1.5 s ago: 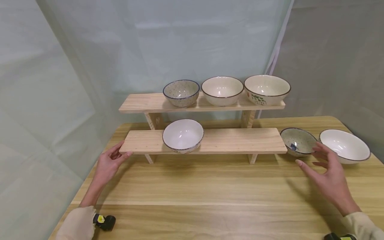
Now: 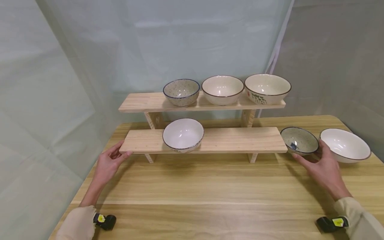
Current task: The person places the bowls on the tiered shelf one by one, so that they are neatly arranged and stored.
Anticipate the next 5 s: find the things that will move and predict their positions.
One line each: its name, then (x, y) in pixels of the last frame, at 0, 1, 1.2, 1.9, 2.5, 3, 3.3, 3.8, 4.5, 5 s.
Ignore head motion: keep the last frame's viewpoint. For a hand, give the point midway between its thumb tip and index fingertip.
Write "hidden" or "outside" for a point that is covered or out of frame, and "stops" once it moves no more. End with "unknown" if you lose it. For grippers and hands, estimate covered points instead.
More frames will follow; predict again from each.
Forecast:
grey speckled bowl with blue fish motif: (299, 141) (299, 142) (299, 142) (299, 142) (300, 144) (303, 146) (304, 147) (307, 147) (310, 145) (310, 144)
right hand: (301, 146) (300, 142) (300, 142) (299, 142) (301, 143) (303, 146) (304, 147) (307, 148) (311, 147) (312, 146)

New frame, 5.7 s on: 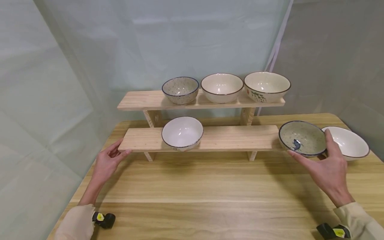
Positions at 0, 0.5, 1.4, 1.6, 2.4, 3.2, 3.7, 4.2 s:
grey speckled bowl with blue fish motif: (303, 139) (291, 137) (265, 136) (259, 136) (242, 135) (233, 134) (229, 133) (226, 132)
right hand: (304, 141) (291, 140) (266, 139) (260, 138) (242, 137) (233, 135) (229, 134) (226, 133)

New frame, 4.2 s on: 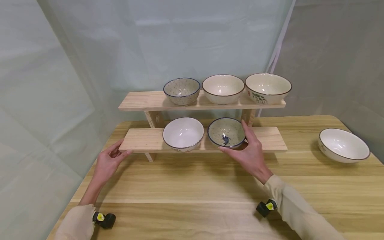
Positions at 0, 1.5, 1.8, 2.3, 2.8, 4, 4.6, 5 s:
right hand: (227, 134) (228, 134) (233, 136) (242, 139) (256, 143) (298, 150) (318, 152) (332, 154)

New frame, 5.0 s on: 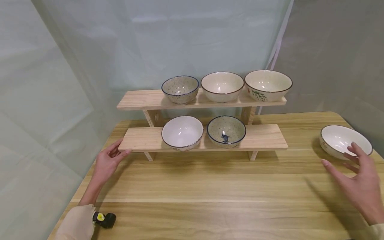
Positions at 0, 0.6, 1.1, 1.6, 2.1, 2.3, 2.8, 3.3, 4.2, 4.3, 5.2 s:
right hand: (333, 152) (348, 152) (354, 153) (359, 151) (354, 150) (354, 149) (352, 148) (345, 149) (347, 149) stops

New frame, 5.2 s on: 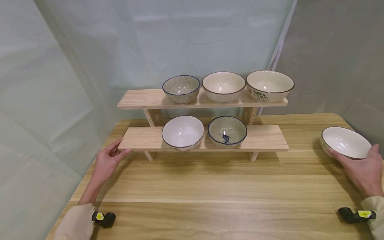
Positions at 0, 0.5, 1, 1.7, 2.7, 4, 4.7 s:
large white bowl with dark rim: (346, 144) (347, 144) (347, 144) (343, 141) (334, 140) (324, 136) (314, 135)
right hand: (349, 148) (347, 148) (346, 149) (345, 146) (341, 143) (328, 142) (318, 141)

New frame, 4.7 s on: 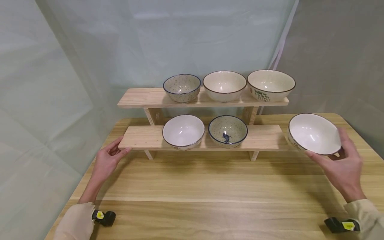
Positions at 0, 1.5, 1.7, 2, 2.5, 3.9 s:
large white bowl with dark rim: (314, 135) (287, 135) (284, 135) (280, 134) (277, 133) hidden
right hand: (319, 141) (292, 140) (289, 139) (285, 139) (280, 137) unknown

